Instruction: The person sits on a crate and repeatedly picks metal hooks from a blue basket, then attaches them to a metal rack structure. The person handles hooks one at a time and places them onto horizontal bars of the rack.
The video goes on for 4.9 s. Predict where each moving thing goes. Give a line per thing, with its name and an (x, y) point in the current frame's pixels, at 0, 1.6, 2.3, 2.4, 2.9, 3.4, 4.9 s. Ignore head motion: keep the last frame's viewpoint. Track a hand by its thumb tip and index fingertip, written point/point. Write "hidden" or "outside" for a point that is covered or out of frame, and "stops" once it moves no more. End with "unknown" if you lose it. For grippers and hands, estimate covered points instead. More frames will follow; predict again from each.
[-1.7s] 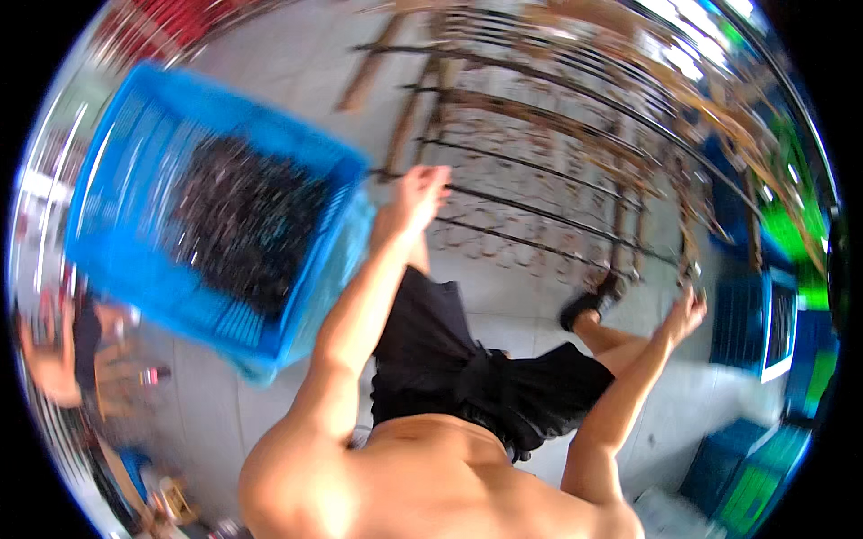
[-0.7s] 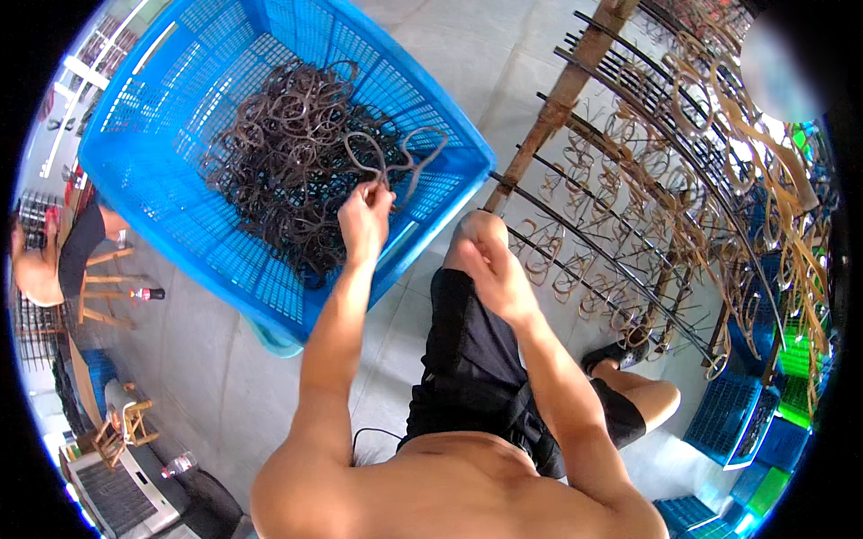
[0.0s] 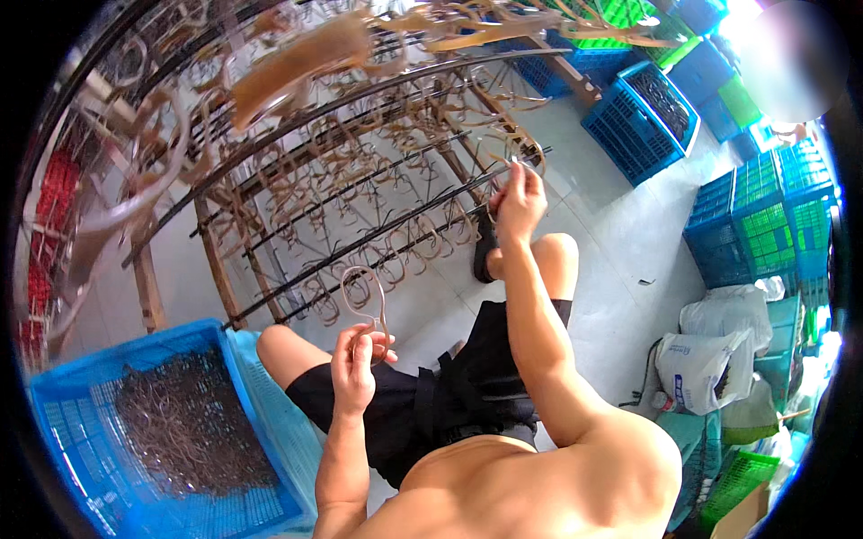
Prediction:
translucent brown eyeglass frame: (504, 156) (502, 150) (461, 162) stops
translucent brown eyeglass frame: (368, 310) (402, 275) (436, 163) (432, 177) (434, 164) (414, 172) (414, 184)
left hand: (361, 339)/(370, 327) (386, 300)/(391, 291) (212, 398)/(202, 403) (229, 412)/(220, 417) (238, 420)/(233, 420) (220, 419)/(202, 406) (335, 355)/(326, 367)
right hand: (515, 167)/(508, 169) (488, 177)/(498, 168) (440, 180)/(434, 184) (436, 180)/(428, 185) (441, 169)/(431, 175) (419, 184)/(413, 190) (399, 302)/(384, 303)

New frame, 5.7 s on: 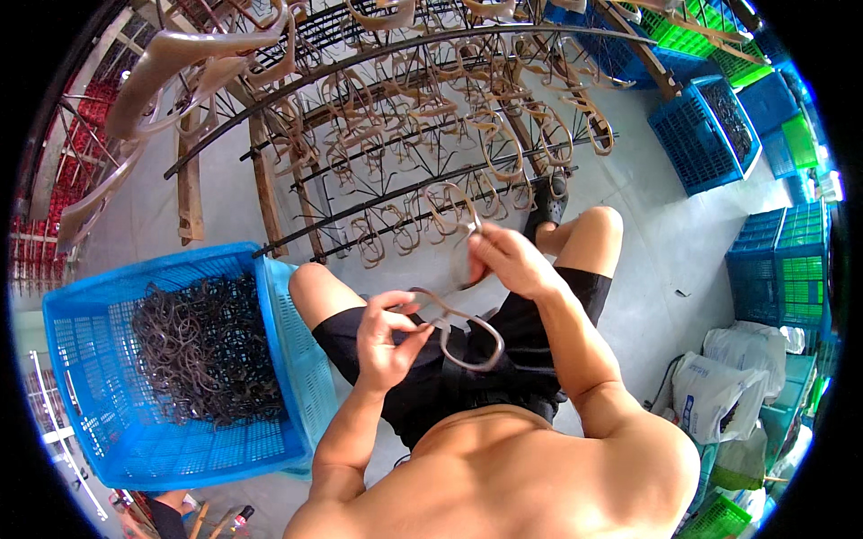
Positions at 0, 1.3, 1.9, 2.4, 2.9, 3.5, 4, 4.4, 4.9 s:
translucent brown eyeglass frame: (461, 226) (430, 146) (436, 136) (433, 160) stops
translucent brown eyeglass frame: (448, 325) (375, 288) (374, 261) (383, 262) (408, 153) (399, 156) (394, 154) (373, 161) (384, 158)
translucent brown eyeglass frame: hidden hidden hidden hidden hidden hidden hidden (241, 338) (216, 309)
left hand: (429, 329)/(413, 330) (360, 317)/(370, 304) (364, 295)/(371, 280) (366, 268)/(373, 259) (263, 320)/(247, 323) (237, 326)/(240, 328) (228, 342)/(234, 338) (232, 345)/(230, 337) (206, 353)/(208, 337)
right hand: (471, 240)/(469, 253) (434, 151)/(431, 163) (443, 148)/(445, 156) (394, 266)/(393, 245) (409, 162)/(405, 171) (405, 163)/(398, 178) (399, 158)/(391, 170) (375, 168)/(382, 184) (387, 164)/(390, 178)

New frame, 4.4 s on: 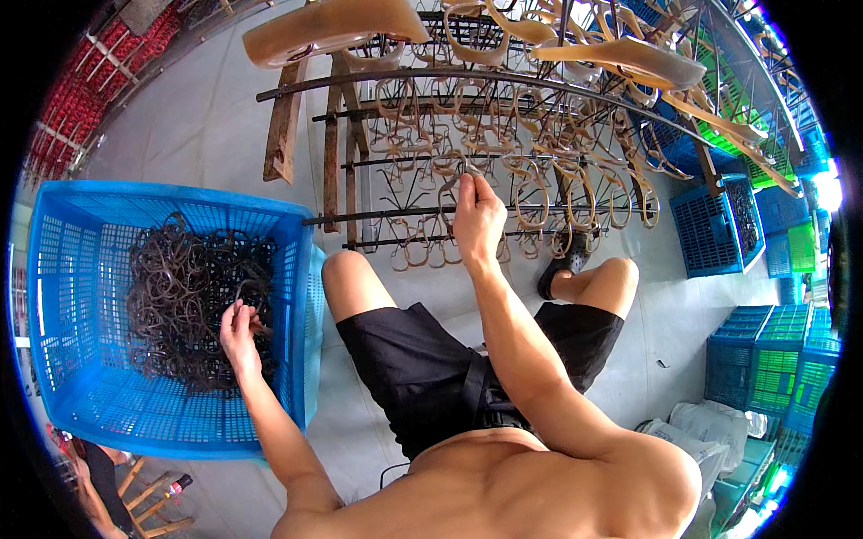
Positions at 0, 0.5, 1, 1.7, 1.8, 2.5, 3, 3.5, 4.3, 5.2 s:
translucent brown eyeglass frame: (462, 168) (472, 170) (472, 191) (472, 191) (472, 191) (472, 191) hidden hidden hidden hidden
translucent brown eyeglass frame: (248, 302) (242, 262) (416, 217) (422, 180) (422, 180) (410, 188) (420, 243) hidden hidden hidden
translucent brown eyeglass frame: hidden (262, 308) (414, 280) (396, 218) (396, 221) (390, 234) (347, 295) (481, 295) (639, 210) (638, 203)
black metal rod with prongs: (468, 209) (468, 209) (468, 209) (468, 209) (468, 209) (468, 209) (486, 202) (496, 206) stops
left hand: (241, 306)/(239, 298) (223, 307)/(229, 290) (404, 298)/(402, 281) (387, 205)/(383, 199) (387, 206)/(383, 201) (387, 203)/(396, 210) (287, 294)/(317, 303) (365, 308)/(355, 278) (216, 294)/(213, 300) (266, 324)/(278, 307)
right hand: (468, 176)/(466, 193) (478, 176)/(473, 190) (435, 245)/(422, 239) (430, 190)/(420, 203) (428, 188)/(418, 202) (409, 197)/(405, 205) (428, 269)/(436, 272) (521, 291)/(495, 291) (647, 208)/(641, 204) (643, 194)/(636, 191)

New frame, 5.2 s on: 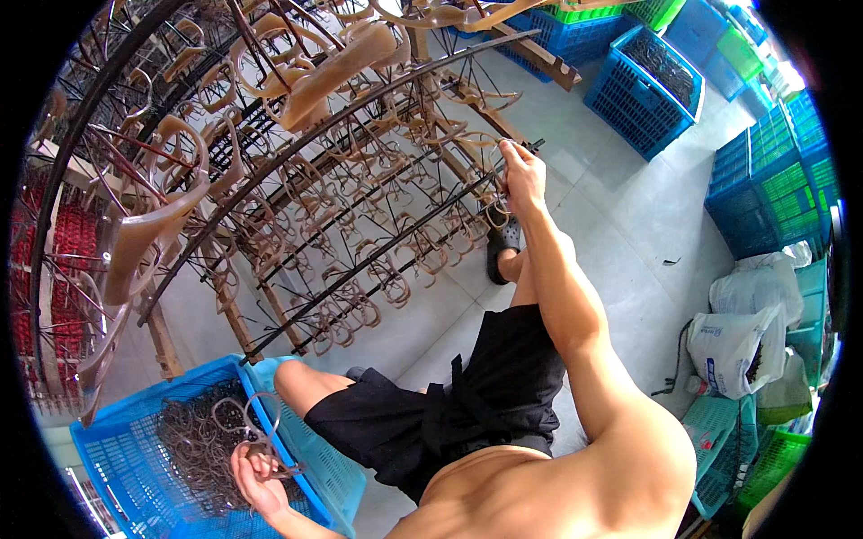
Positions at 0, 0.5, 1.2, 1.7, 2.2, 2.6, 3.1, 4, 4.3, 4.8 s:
translucent brown eyeglass frame: (496, 159) (470, 158) (487, 158) (490, 163) (483, 165) stops
translucent brown eyeglass frame: (260, 424) (364, 408) (436, 364) (422, 343) (465, 235) (443, 175) (439, 176) (423, 183) stops
translucent brown eyeglass frame: (236, 424) (331, 392) (368, 334) (360, 335) (404, 347) (372, 358) (400, 387) (396, 358) (380, 358) (387, 342)
translucent brown eyeglass frame: (270, 465) (344, 432) (398, 379) (393, 370) (408, 357) (380, 386) (383, 373) (379, 384) (375, 388) (369, 376)
left hand: (237, 458)/(242, 442) (322, 429)/(327, 424) (374, 375)/(390, 362) (364, 359)/(383, 348) (411, 350)/(393, 326) (373, 379)/(369, 365) (373, 376)/(371, 360) (371, 384)/(366, 367) (356, 384)/(362, 374) (359, 392)/(373, 384)
right hand: (502, 142)/(495, 143) (477, 156)/(474, 165) (496, 158)/(492, 158) (503, 154)/(496, 156) (464, 239)/(456, 225) (457, 175)/(450, 176) (456, 176)/(447, 179) (434, 190)/(429, 193) stops

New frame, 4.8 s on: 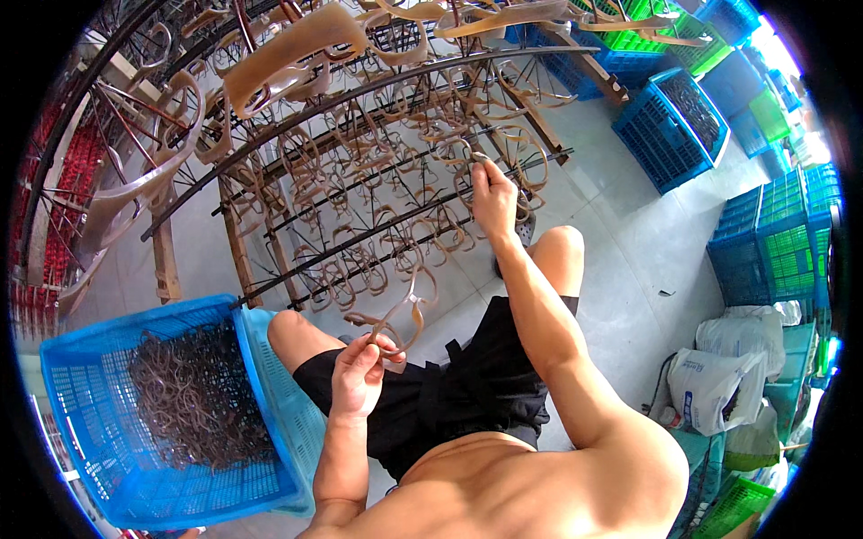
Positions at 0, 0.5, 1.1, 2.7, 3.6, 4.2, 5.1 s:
translucent brown eyeglass frame: (469, 156) (476, 153) (480, 179) (480, 179) hidden hidden hidden
translucent brown eyeglass frame: (411, 299) (412, 296) (409, 300) (421, 173) (423, 189) stops
translucent brown eyeglass frame: (382, 334) (385, 337) (385, 329) (379, 337) (437, 233) (390, 193) (394, 195)
left hand: (368, 350)/(384, 343) (373, 347)/(387, 341) (366, 327)/(382, 316) (346, 344)/(353, 335) (337, 315)/(342, 311) (369, 231)/(354, 221) (371, 231)/(373, 229)
right hand: (477, 168)/(475, 170) (486, 162)/(484, 162) (431, 292)/(429, 280) (431, 184)/(425, 190) (418, 269)/(435, 233) (396, 198)/(393, 206) (403, 197)/(395, 212)

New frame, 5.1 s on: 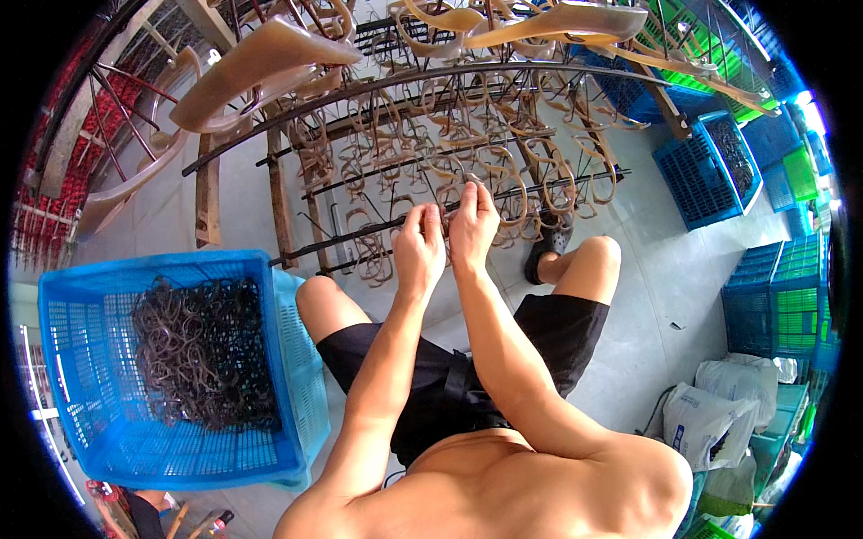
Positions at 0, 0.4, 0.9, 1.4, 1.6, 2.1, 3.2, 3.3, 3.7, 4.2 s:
translucent brown eyeglass frame: (461, 179) (439, 181) (438, 183) (442, 184) (442, 179) hidden hidden hidden hidden hidden
translucent brown eyeglass frame: hidden hidden hidden hidden hidden hidden (225, 343) (226, 338) (229, 320) (412, 197)
translucent brown eyeglass frame: hidden hidden hidden hidden hidden hidden (227, 359) (232, 352) (221, 332) (216, 336)
black metal rod with prongs: (440, 214) (437, 217) (429, 212) (429, 212) (429, 212) (418, 213) (427, 211) stops
left hand: (433, 210)/(432, 209) (425, 211)/(430, 212) (421, 213)/(431, 210) (422, 208)/(431, 214) (425, 202)/(434, 208) (277, 285)/(283, 287) (218, 360)/(227, 354) (215, 360)/(226, 354) (207, 351)/(223, 342) (232, 340)/(225, 339)
right hand: (471, 183)/(459, 196) (444, 190)/(439, 203) (446, 191)/(443, 203) (448, 189)/(444, 203) (453, 185)/(448, 200) (470, 209)/(479, 188) (246, 341)/(238, 327) (249, 344)/(240, 331) (250, 333)/(243, 324) (416, 206)/(410, 209)

